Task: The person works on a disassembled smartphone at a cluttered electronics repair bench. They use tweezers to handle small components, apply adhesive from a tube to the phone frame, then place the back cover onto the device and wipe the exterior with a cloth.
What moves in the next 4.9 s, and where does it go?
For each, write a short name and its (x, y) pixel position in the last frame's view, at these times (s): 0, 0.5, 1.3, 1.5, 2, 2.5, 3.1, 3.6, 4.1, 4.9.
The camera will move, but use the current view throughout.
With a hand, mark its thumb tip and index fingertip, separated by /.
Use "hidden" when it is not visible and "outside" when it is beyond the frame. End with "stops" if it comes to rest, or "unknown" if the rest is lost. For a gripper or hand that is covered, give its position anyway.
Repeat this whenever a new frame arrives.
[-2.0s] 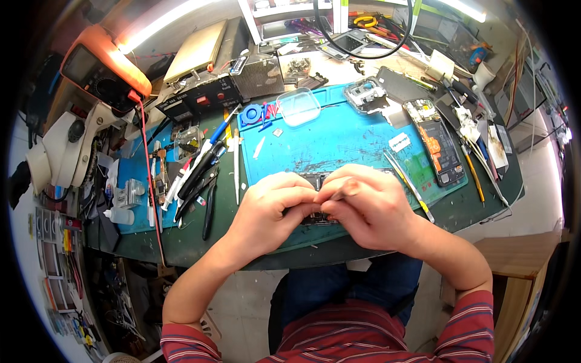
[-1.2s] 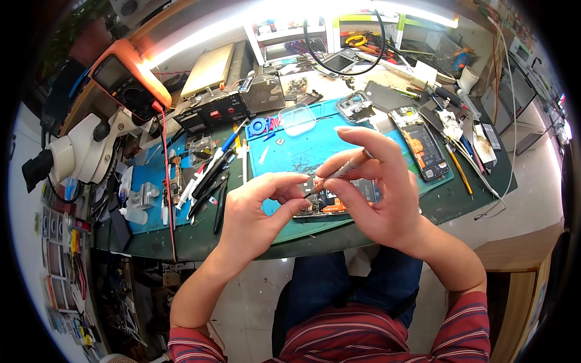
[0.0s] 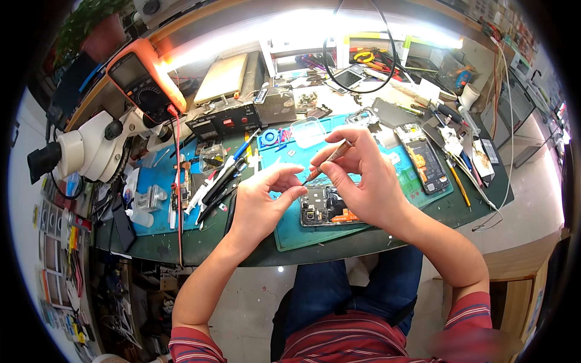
precision screwdriver: (328, 162) (333, 165) (327, 165) (326, 160) (324, 160) (322, 165) (335, 144) (330, 147) (314, 167) (303, 188)
left hand: (303, 189)/(301, 169) (312, 187)/(316, 174) (295, 176)/(293, 167) (303, 182)/(297, 176) (305, 183)/(302, 178) (290, 174)/(290, 166) (303, 178)/(301, 166) (293, 175)/(291, 164) (295, 198)/(291, 183) (287, 207)/(290, 185)
right hand: (329, 166)/(329, 139) (337, 167)/(330, 145) (322, 171)/(309, 138) (323, 167)/(310, 133) (323, 170)/(306, 134) (320, 164)/(301, 132) (337, 147)/(335, 109) (334, 149)/(335, 120) (316, 172)/(307, 138) (302, 197)/(285, 171)

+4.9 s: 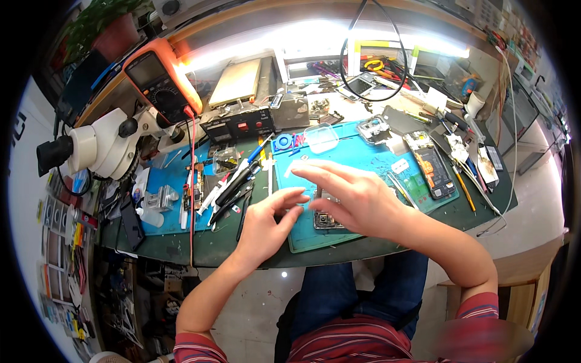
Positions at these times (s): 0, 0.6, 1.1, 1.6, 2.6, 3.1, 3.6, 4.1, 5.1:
precision screwdriver: (319, 191) (321, 193) (317, 192) (318, 190) (330, 172) (323, 205) (319, 211) (325, 209) (319, 200)
left hand: (300, 210)/(303, 188) (319, 174)/(312, 171) (322, 181)/(321, 178) (302, 171)/(307, 163) (317, 200)/(315, 184) (305, 225)/(312, 211) (306, 228)/(312, 217) (305, 183)/(306, 172) (297, 196)/(299, 181)
right hand: (317, 200)/(302, 174) (318, 197)/(304, 159) (318, 196)/(293, 162) (320, 190)/(295, 157) (334, 176)/(321, 140) (330, 206)/(312, 181) (329, 218)/(307, 197) (341, 213)/(315, 185) (320, 212)/(297, 177)

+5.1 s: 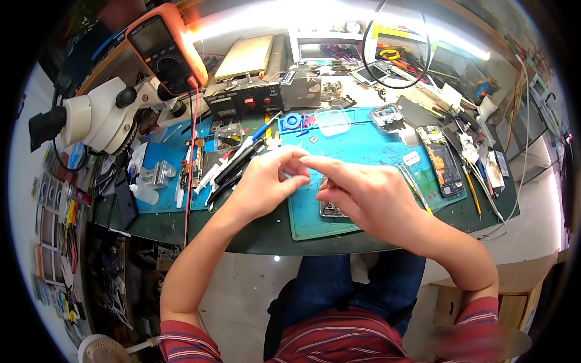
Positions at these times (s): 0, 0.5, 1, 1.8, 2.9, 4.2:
precision screwdriver: (329, 185) (327, 187) (354, 165) (365, 160) (344, 177) (338, 171)
left hand: (304, 179)/(306, 164) (309, 199)/(312, 184) (311, 192)/(312, 178) (314, 177)/(312, 168) (312, 179)/(314, 164) (306, 162)/(309, 146)
right hand: (329, 199)/(308, 159) (328, 198)/(306, 159) (354, 168)/(354, 120) (366, 162)/(372, 140) (347, 181)/(332, 152) (333, 182)/(312, 134)

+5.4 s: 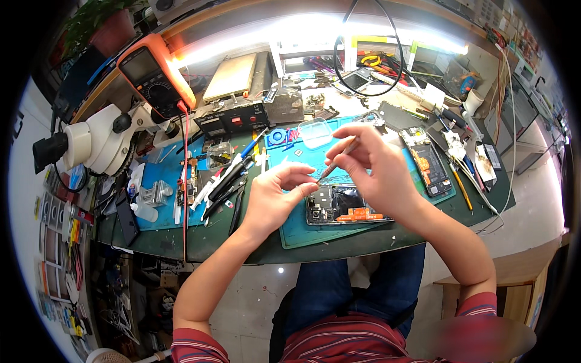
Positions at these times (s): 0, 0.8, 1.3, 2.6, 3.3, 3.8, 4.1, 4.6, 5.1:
precision screwdriver: (338, 159) (325, 169) (325, 170) (335, 157) (333, 163) (330, 172) (319, 180) stops
left hand: (312, 187)/(312, 173) (306, 180)/(308, 169) (316, 171)/(316, 166) (312, 188)/(313, 174) (311, 191)/(314, 177) (305, 198)/(314, 182) (297, 202)/(307, 186) (293, 177)/(297, 166) (328, 172)/(326, 170)
right hand: (339, 158)/(336, 135) (330, 167)/(312, 144) (323, 170)/(309, 131) (338, 155)/(328, 116) (334, 163)/(323, 131) (332, 171)/(319, 145) (321, 180)/(308, 154) (314, 183)/(303, 146) (316, 183)/(298, 143)

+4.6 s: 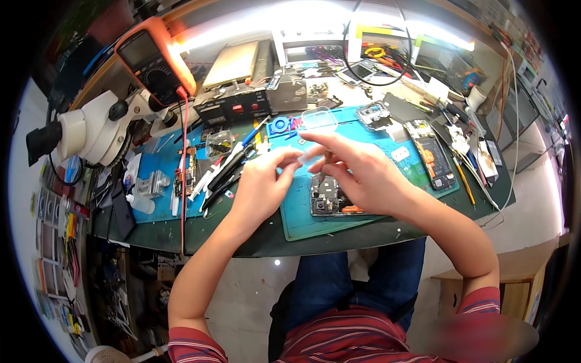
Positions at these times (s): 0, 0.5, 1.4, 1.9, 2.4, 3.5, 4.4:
precision screwdriver: (326, 165) (324, 168) (345, 144) (354, 136) (349, 159) (338, 189) (335, 192)
left hand: (295, 167)/(300, 155) (332, 162)/(330, 160) (311, 174)/(313, 162) (313, 164)/(310, 148) (321, 187)/(319, 166) (312, 201)/(323, 183) (332, 142)/(327, 138)
right hand: (319, 173)/(308, 134) (321, 173)/(304, 131) (347, 141)/(342, 97) (358, 130)/(359, 100) (355, 160)/(350, 132) (338, 198)/(324, 173) (336, 203)/(310, 160)

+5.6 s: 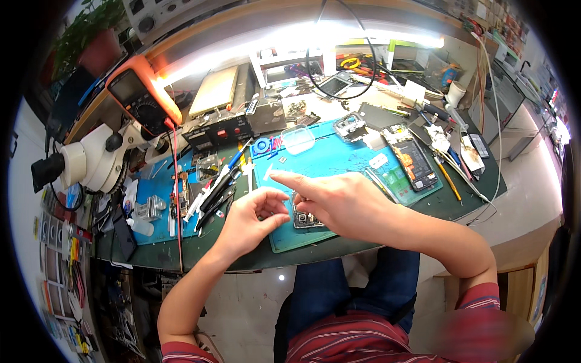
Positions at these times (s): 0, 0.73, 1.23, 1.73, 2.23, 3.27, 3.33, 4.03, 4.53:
precision screwdriver: hidden (319, 193) (322, 191) (328, 191) (331, 188) (327, 197) (327, 197) (321, 195) (316, 194)
left hand: (286, 219)/(286, 201) (299, 218)/(299, 201) (302, 218)/(301, 202) (311, 216)/(310, 201) (315, 219)/(319, 196) (315, 213)/(318, 195) (315, 213)/(318, 195) (314, 216)/(314, 199) (313, 214)/(313, 197)
right hand: (305, 204)/(279, 170) (322, 198)/(306, 153) (325, 197)/(308, 155) (332, 194)/(317, 162) (334, 191)/(320, 158) (332, 198)/(313, 172) (333, 199)/(313, 172) (323, 202)/(299, 177) (314, 208)/(294, 171)

